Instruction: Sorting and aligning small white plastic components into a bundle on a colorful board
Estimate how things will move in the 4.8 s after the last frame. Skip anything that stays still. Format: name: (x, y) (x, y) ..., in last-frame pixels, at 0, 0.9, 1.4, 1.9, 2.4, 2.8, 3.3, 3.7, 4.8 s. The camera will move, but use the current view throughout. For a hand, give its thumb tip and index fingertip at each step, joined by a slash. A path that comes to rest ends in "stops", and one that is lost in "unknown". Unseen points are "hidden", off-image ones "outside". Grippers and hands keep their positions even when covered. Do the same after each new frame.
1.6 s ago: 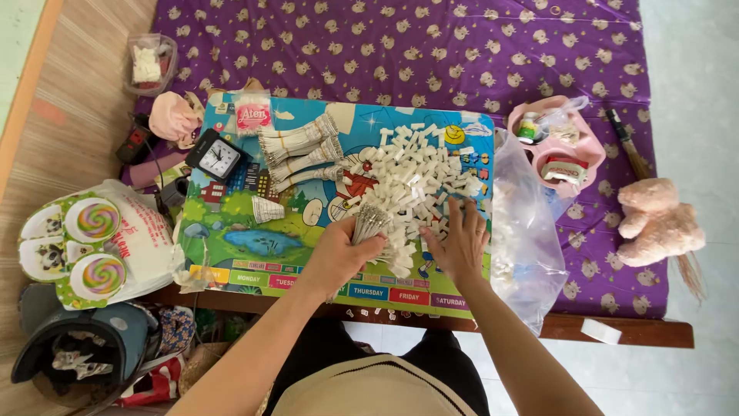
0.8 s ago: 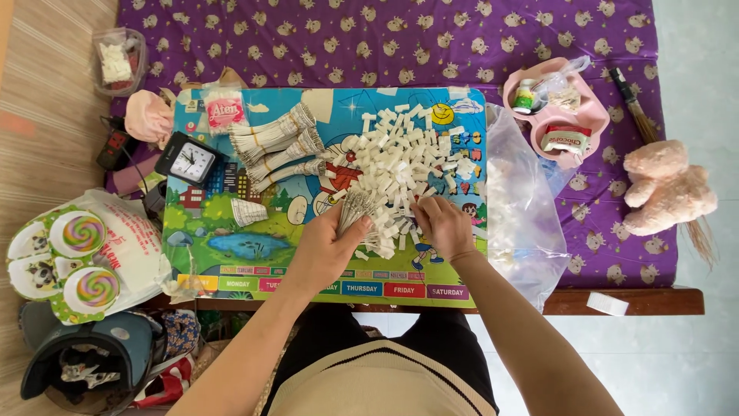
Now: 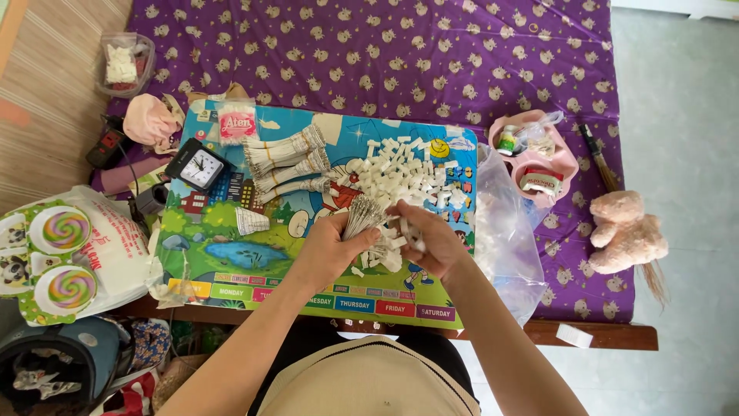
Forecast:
bundle of white wires with metal tips: (361, 220) (359, 228) (372, 237) (373, 233) (370, 231) (368, 227) (361, 226) (382, 242) (383, 238)
handful of small white plastic connectors: (413, 239) (420, 249) (437, 265) (431, 265) (424, 276) (423, 272) (442, 252) (441, 256) (442, 273)
left hand: (378, 230)/(374, 242) (373, 239)/(374, 233) (384, 245)/(383, 246) (386, 241)/(385, 246) (388, 242)/(389, 248) (387, 235)/(385, 245) (385, 241)/(378, 251) (402, 248)/(394, 264) (402, 242)/(394, 257)
right hand: (401, 208)/(389, 217) (414, 228)/(387, 220) (423, 244)/(413, 224) (408, 244)/(405, 228) (409, 242)/(404, 224) (407, 239)/(403, 222) (443, 239)/(425, 219) (447, 220)/(423, 228) (425, 240)/(417, 233)

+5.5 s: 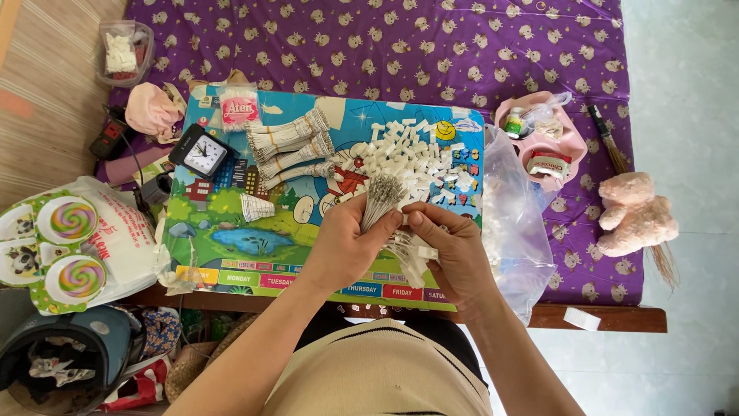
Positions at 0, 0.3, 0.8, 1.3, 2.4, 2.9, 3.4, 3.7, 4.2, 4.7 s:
handful of small white plastic connectors: hidden hidden hidden (461, 237) (453, 232) (444, 237) (463, 236) (463, 240) (464, 237) (465, 249)
left hand: (399, 207)/(405, 214) (395, 204)/(398, 216) (405, 234)/(400, 240) (394, 229)/(389, 238) (404, 223)/(397, 242) (408, 225)/(406, 237) (399, 222)/(395, 231) (402, 232)/(399, 234) (405, 231)/(404, 233) (399, 235)/(401, 238)
right hand: (408, 211)/(402, 203) (419, 220)/(410, 212) (420, 222)/(414, 211) (449, 215)/(434, 199) (423, 230)/(430, 215) (423, 228)/(429, 221) (453, 215)/(444, 193) (440, 217)/(431, 205) (439, 225)/(437, 209) (442, 223)/(431, 205)

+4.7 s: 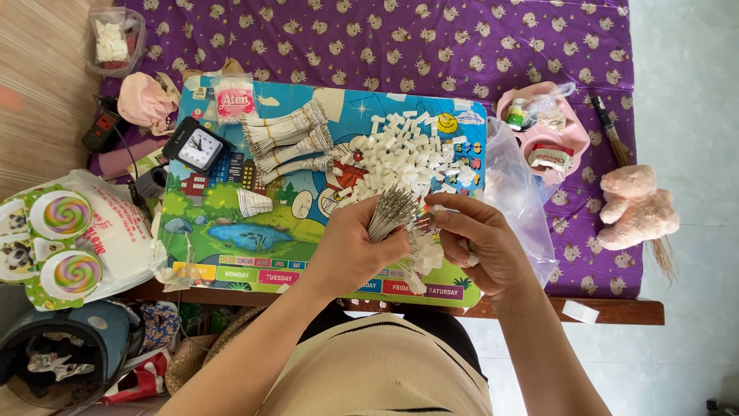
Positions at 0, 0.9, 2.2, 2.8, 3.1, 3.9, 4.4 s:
bundle of white wires with metal tips: (389, 217) (388, 217) (383, 211) (389, 215) (389, 214) (375, 212) (382, 222)
handful of small white plastic connectors: (468, 248) (452, 256) (456, 256) hidden hidden (438, 227) (445, 244)
right hand: (444, 222)/(433, 203) (427, 235)/(413, 217) (435, 211)/(423, 205) (425, 220)/(422, 218) (416, 220)/(413, 216) (442, 223)/(433, 205) (434, 232)/(422, 215)

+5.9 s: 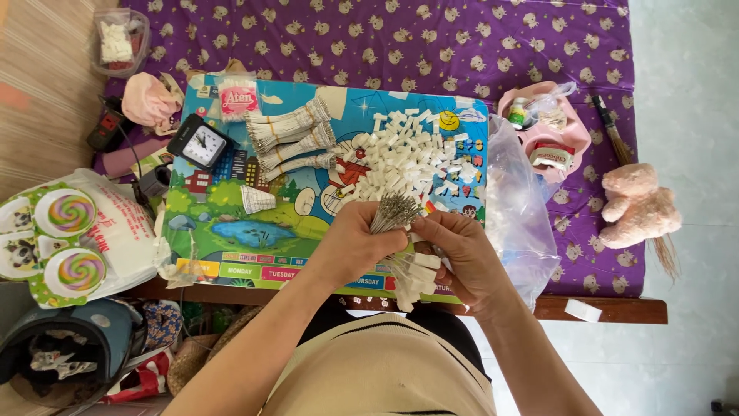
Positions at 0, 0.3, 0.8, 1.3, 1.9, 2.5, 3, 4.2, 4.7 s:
bundle of white wires with metal tips: (393, 217) (389, 199) (394, 213) (390, 210) (393, 209) (392, 205) (392, 210) (392, 203) (392, 201)
handful of small white plastic connectors: hidden hidden hidden (459, 230) (438, 220) (428, 223) (423, 220) (423, 221) (422, 226)
left hand: (402, 234)/(402, 240) (404, 215)/(405, 216) (411, 231)/(405, 235) (407, 227)/(407, 227) (405, 219)/(407, 217) (406, 218)/(409, 217) (409, 220)/(411, 220) (403, 216)/(407, 217) (406, 216)/(405, 222)
right hand: (415, 223)/(415, 236) (440, 206)/(425, 213) (433, 213)/(422, 219) (454, 218)/(433, 186) (439, 230)/(428, 213) (430, 234)/(419, 219) (423, 227)/(412, 213) (424, 229)/(415, 214) (420, 236)/(412, 218)

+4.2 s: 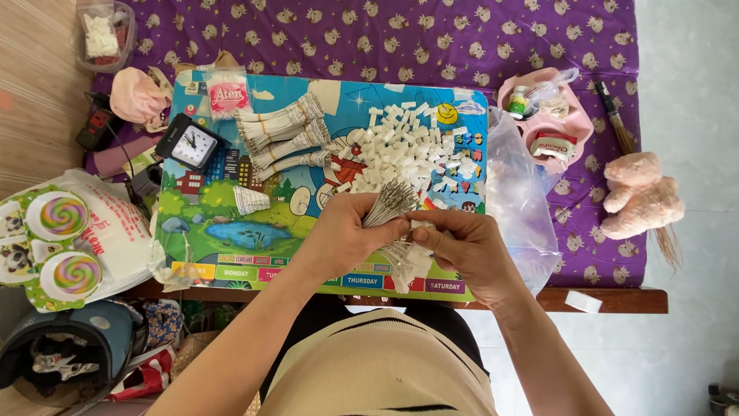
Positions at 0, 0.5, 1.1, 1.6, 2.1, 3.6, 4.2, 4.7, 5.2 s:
bundle of white wires with metal tips: (388, 208) (388, 207) (380, 209) (386, 215) (384, 209) (386, 206) (397, 214) (393, 214) (339, 189)
handful of small white plastic connectors: (420, 225) (420, 231) (442, 215) (437, 216) (431, 217) (445, 211) (434, 226) hidden hidden
left hand: (399, 223)/(404, 223) (402, 223)/(402, 228) (396, 229)/(398, 225) (398, 234)/(399, 236) (392, 232)/(397, 228) (404, 225)/(404, 216) (407, 231)/(409, 225) (408, 228)/(407, 231) (356, 197)/(353, 204)
right hand: (422, 234)/(412, 218) (418, 241)/(410, 222) (450, 226)/(439, 199) (437, 214)/(423, 214) (444, 203)/(425, 210) (441, 217)/(432, 192) (429, 241)/(425, 222) (415, 236)/(410, 220) (454, 142)/(466, 117)

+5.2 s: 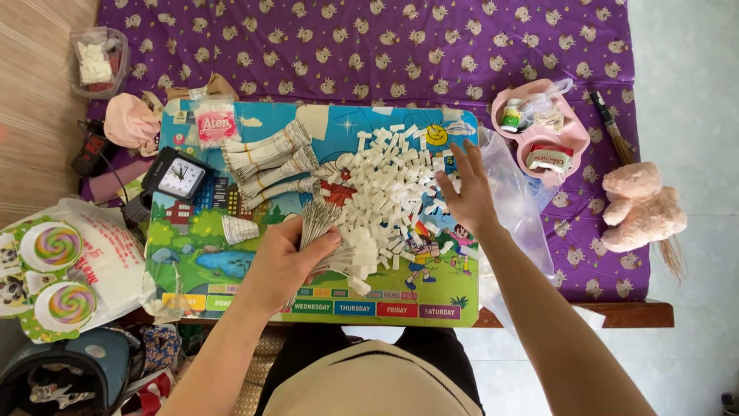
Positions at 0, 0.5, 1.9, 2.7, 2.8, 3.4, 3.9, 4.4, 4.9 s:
bundle of white wires with metal tips: (318, 231) (320, 218) (363, 233) (368, 254) (369, 250) (376, 254) (371, 249) (375, 256) (371, 255)
left hand: (336, 238)/(333, 245) (337, 228)/(336, 229) (375, 248)/(381, 241) (382, 275)/(385, 272) (383, 274)/(385, 268) (384, 273)/(394, 260) (387, 265)/(392, 258) (395, 269)/(391, 273) (383, 267)/(389, 270)
right hand: (439, 171)/(450, 145) (417, 193)/(427, 178) (406, 243)/(396, 238) (431, 254)/(410, 230) (436, 250)/(414, 240) (425, 241)/(409, 251) (399, 243)/(384, 254) (432, 243)/(408, 248) (439, 260)/(421, 234)

